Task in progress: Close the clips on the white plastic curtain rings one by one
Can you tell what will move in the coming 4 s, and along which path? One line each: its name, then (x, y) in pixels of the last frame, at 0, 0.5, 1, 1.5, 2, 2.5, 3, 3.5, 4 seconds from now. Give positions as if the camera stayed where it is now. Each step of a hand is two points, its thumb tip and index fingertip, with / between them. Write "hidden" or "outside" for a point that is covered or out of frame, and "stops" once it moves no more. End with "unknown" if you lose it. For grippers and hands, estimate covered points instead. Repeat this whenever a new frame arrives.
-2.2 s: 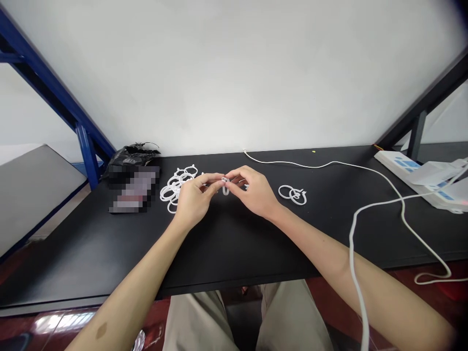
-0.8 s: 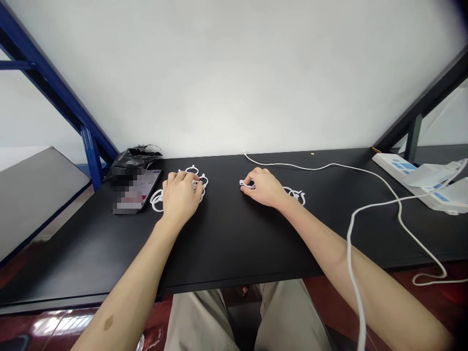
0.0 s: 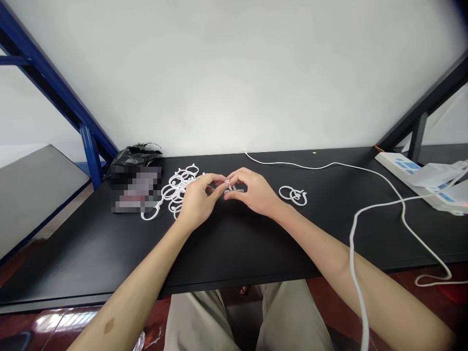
white plastic curtain ring: (227, 185) (223, 184) (220, 182) (207, 172) (228, 182) (227, 190) (227, 189) (180, 180) hidden
white plastic curtain ring: (231, 189) (232, 188) (229, 183) (235, 173) hidden hidden hidden (244, 179) (225, 179)
left hand: (227, 183)/(228, 181) (220, 177)/(219, 178) (215, 178)/(213, 179) (198, 170)/(198, 174) (223, 179)/(223, 178) (224, 181)/(223, 183) (226, 180)/(224, 180) (189, 170)/(186, 173) (218, 175)/(219, 172)
right hand: (224, 195)/(228, 189) (237, 192)/(235, 187) (233, 182)/(230, 185) (241, 170)/(240, 174) (231, 179)/(228, 175) (226, 183)/(224, 186) (226, 179)/(228, 184) (242, 185)/(244, 185) (226, 190)/(223, 190)

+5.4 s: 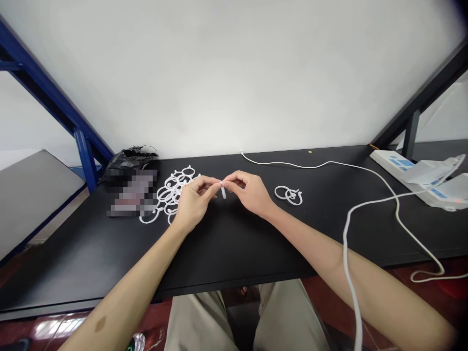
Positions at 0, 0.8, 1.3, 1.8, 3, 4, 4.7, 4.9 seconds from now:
white plastic curtain ring: hidden (250, 184) (225, 192) (220, 195) (210, 185) hidden hidden hidden
white plastic curtain ring: (294, 197) (294, 197) (294, 197) (294, 197) (294, 197) hidden (252, 192) (250, 187)
white plastic curtain ring: (282, 192) (282, 192) (282, 192) (282, 192) (282, 192) (280, 192) (239, 191) (242, 191)
left hand: (222, 183)/(221, 185) (191, 173)/(191, 174) (224, 183)/(225, 182) (222, 184)/(221, 184) (206, 176)/(204, 179) (213, 182)/(212, 186) (218, 187)/(219, 191) (219, 187)/(220, 190)
right hand: (223, 182)/(223, 186) (251, 181)/(251, 184) (228, 186)/(223, 186) (222, 187)/(222, 189) (227, 181)/(230, 185) (274, 182)/(278, 186) (256, 188)/(251, 186) (251, 181)/(248, 184)

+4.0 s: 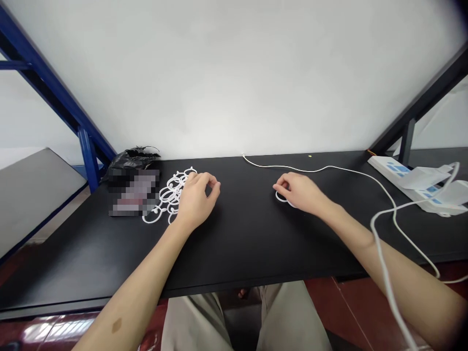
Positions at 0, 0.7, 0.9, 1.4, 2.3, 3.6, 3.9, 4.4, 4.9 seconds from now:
white plastic curtain ring: hidden (254, 194) (253, 190) (233, 198) (235, 197) (220, 192) hidden hidden hidden
white plastic curtain ring: (282, 195) (243, 193) (247, 193) (247, 193) (247, 193) (247, 193) (244, 194) (248, 199) (246, 200)
left hand: (216, 184)/(215, 188) (221, 189)/(221, 193) (221, 189)/(223, 192) (233, 189)/(230, 189) (234, 190)/(230, 192) (216, 181)/(213, 185) (187, 174)/(182, 180) (238, 198)/(235, 195) (244, 203)/(240, 199)
right hand: (275, 185)/(279, 189) (257, 190)/(252, 188) (253, 184)/(250, 186) (232, 192)/(232, 184) (233, 190)/(231, 193) (238, 184)/(240, 191) (244, 188)/(246, 186) (243, 193)/(242, 194) (242, 194)/(239, 196)

